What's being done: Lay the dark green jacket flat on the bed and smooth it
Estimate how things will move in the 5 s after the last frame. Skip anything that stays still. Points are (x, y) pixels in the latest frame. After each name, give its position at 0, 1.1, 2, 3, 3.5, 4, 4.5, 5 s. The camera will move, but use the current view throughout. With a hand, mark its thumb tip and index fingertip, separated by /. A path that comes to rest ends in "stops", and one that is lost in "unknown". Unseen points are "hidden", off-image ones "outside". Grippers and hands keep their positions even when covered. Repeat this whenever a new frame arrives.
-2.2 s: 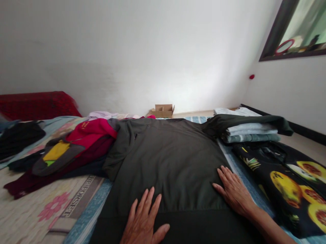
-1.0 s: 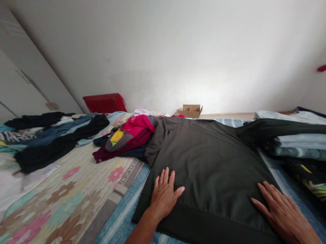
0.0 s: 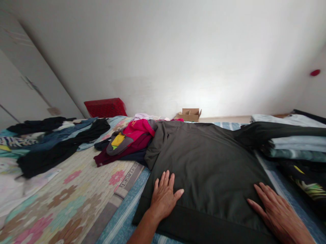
dark green jacket: (203, 168) (203, 168) (203, 168) (196, 156) (193, 153) stops
right hand: (263, 213)/(248, 200) (262, 212)/(246, 201) (246, 201)/(251, 185) unknown

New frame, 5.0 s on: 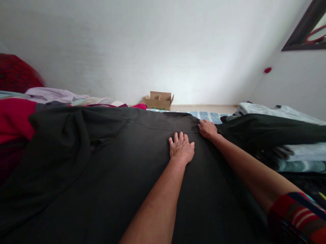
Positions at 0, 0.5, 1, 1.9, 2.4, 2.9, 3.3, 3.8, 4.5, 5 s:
dark green jacket: (156, 171) (156, 169) (160, 168) (163, 175) (168, 191) (168, 203) (168, 210) (169, 210) (169, 212) (172, 200)
left hand: (193, 142)/(186, 135) (193, 141)/(186, 134) (192, 140)/(185, 134) (192, 139)/(185, 132) (219, 192)/(203, 168) (236, 230)/(214, 190) (231, 239)/(203, 192) (181, 228)/(157, 193) (140, 212)/(120, 187) (142, 205)/(122, 182)
right hand: (196, 128)/(198, 124) (193, 127)/(198, 128) (196, 130)/(202, 130) (207, 157)/(211, 148) (220, 179)/(227, 164) (226, 207)/(231, 184) (225, 213)/(232, 187) (228, 215)/(234, 188) (228, 216)/(234, 189) (225, 214)/(233, 188)

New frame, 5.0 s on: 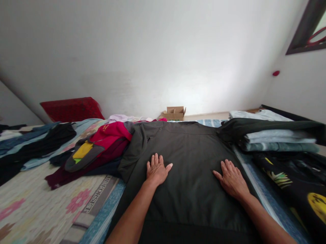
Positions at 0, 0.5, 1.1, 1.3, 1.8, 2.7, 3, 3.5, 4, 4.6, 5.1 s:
left hand: (172, 163)/(161, 156) (182, 159)/(173, 151) unknown

